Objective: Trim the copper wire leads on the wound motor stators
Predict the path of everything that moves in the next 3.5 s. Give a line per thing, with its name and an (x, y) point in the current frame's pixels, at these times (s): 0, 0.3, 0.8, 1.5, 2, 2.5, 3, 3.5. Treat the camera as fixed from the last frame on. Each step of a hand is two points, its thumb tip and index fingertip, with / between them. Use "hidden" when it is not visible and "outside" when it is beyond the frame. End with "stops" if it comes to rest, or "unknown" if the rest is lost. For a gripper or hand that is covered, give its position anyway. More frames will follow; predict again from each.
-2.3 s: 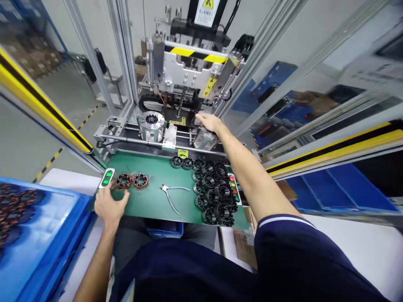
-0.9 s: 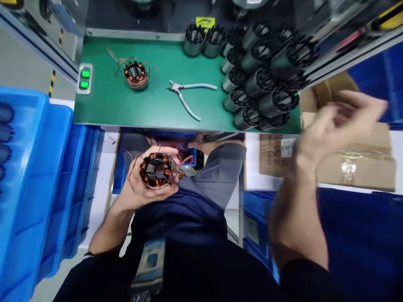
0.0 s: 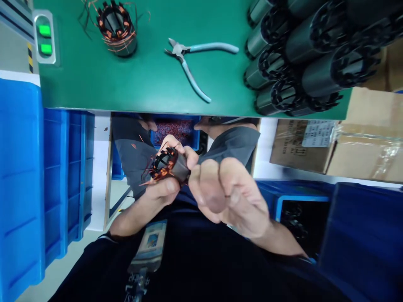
copper-wound motor stator: (170, 165) (170, 153) (189, 168) (183, 156) (184, 183) (190, 196) (183, 173) (181, 172)
left hand: (178, 188)/(179, 154) (175, 150)/(176, 142) (205, 188)/(194, 152) (187, 165)/(189, 150) (200, 195)/(201, 174) (206, 215)/(202, 177) (203, 187)/(192, 158) (197, 181)/(190, 161)
right hand: (225, 208)/(217, 210) (199, 211)/(189, 216) (206, 171)/(210, 169) (207, 197)/(217, 188) (204, 166)/(205, 172) (212, 188)/(217, 178) (223, 194)/(216, 194) (225, 179)/(217, 173)

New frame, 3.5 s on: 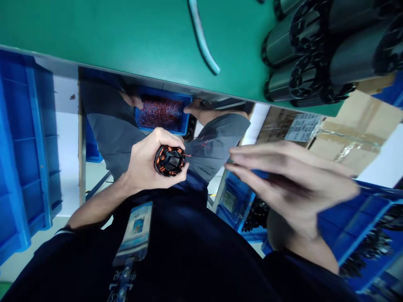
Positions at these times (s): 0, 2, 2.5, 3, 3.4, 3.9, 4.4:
copper-wound motor stator: (170, 160) (196, 182) (162, 177) (106, 169) outside outside outside
copper-wound motor stator: hidden hidden hidden hidden hidden (154, 156) (177, 151)
left hand: (187, 170)/(182, 149) (214, 186)/(211, 181) (218, 192)/(216, 198) (123, 199)/(138, 167) outside/(23, 140) (36, 30)/outside (184, 182)/(190, 124)
right hand: (221, 171)/(216, 165) (219, 185)/(231, 195) (222, 211)/(210, 210) unknown

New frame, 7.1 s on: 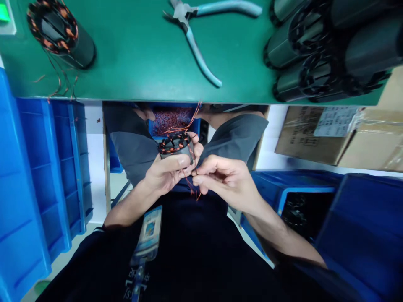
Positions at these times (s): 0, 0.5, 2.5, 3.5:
copper-wound motor stator: (176, 149) (186, 142) (182, 172) (206, 179)
left hand: (190, 158)/(194, 140) (191, 160)/(199, 131) (204, 179)/(196, 158) (156, 173)/(170, 187)
right hand: (192, 188)/(198, 178) (204, 190)/(206, 185) (246, 171)/(244, 147) (219, 185)/(226, 194)

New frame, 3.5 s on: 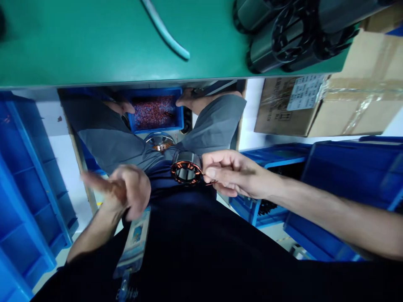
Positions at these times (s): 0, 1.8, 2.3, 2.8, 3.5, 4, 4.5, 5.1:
copper-wound motor stator: (187, 169) (117, 165) (148, 168) (160, 163) (159, 147) (129, 134) (138, 134) (135, 126)
wire cutters with light blue handles: (162, 25) outside (243, 135) (274, 128) (227, 142) (185, 163) (186, 159) (160, 133)
left hand: (128, 170)/(151, 183) (132, 174)/(122, 147) (172, 184)/(153, 145) (176, 181)/(167, 146) (164, 170)/(153, 154) (132, 147)/(126, 149) (148, 151)/(139, 151) (139, 128)/(135, 130)
right hand: (199, 173)/(210, 181) (135, 9)/outside (164, 164)/(163, 160) (199, 142)/(186, 114) (169, 149)/(170, 156) (180, 170)/(160, 151) (177, 166)/(161, 149) (152, 135)/(151, 138)

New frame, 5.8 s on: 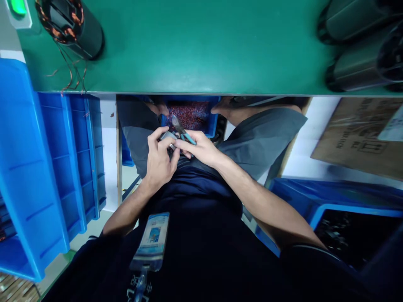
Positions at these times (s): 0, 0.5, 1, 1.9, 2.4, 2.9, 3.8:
copper-wound motor stator: (170, 142) (186, 158) (183, 160) (179, 158) (184, 158) (191, 159) (171, 155)
wire cutters with light blue handles: (183, 133) (214, 168) (223, 175) (213, 169) (217, 169) (218, 169) (214, 162)
left hand: (179, 149)/(174, 139) (178, 164)/(186, 138) (185, 176)/(188, 137) (177, 166)/(173, 137) (188, 167)/(178, 142) (183, 153)/(176, 156) (178, 162)/(167, 151)
right hand: (174, 142)/(177, 144) (194, 178)/(191, 164) (216, 177)/(198, 154) (208, 170)/(191, 144) (208, 167)/(194, 149) (212, 166)/(199, 141) (190, 176)/(188, 160)

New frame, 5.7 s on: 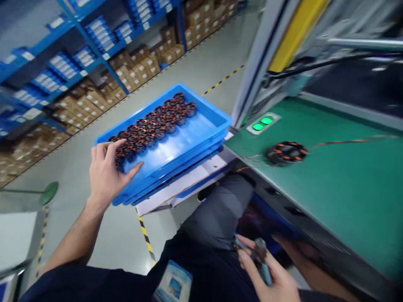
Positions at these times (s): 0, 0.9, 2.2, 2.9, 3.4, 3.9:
copper-wound motor stator: (286, 154) (320, 268) (302, 241) (314, 262) (271, 228) (265, 220)
wire cutters with light blue handles: (263, 258) outside outside outside (284, 249) (289, 235)
left hand: (143, 162)/(126, 140) outside/(355, 271) (322, 261)/(294, 237) (339, 289)/(303, 257) (278, 235)/(268, 225) (275, 227)/(264, 217)
right hand: (239, 253)/(236, 238) outside/(383, 296) outside/(314, 286) outside/(313, 290) (282, 247)/(269, 251) (289, 232)/(271, 234)

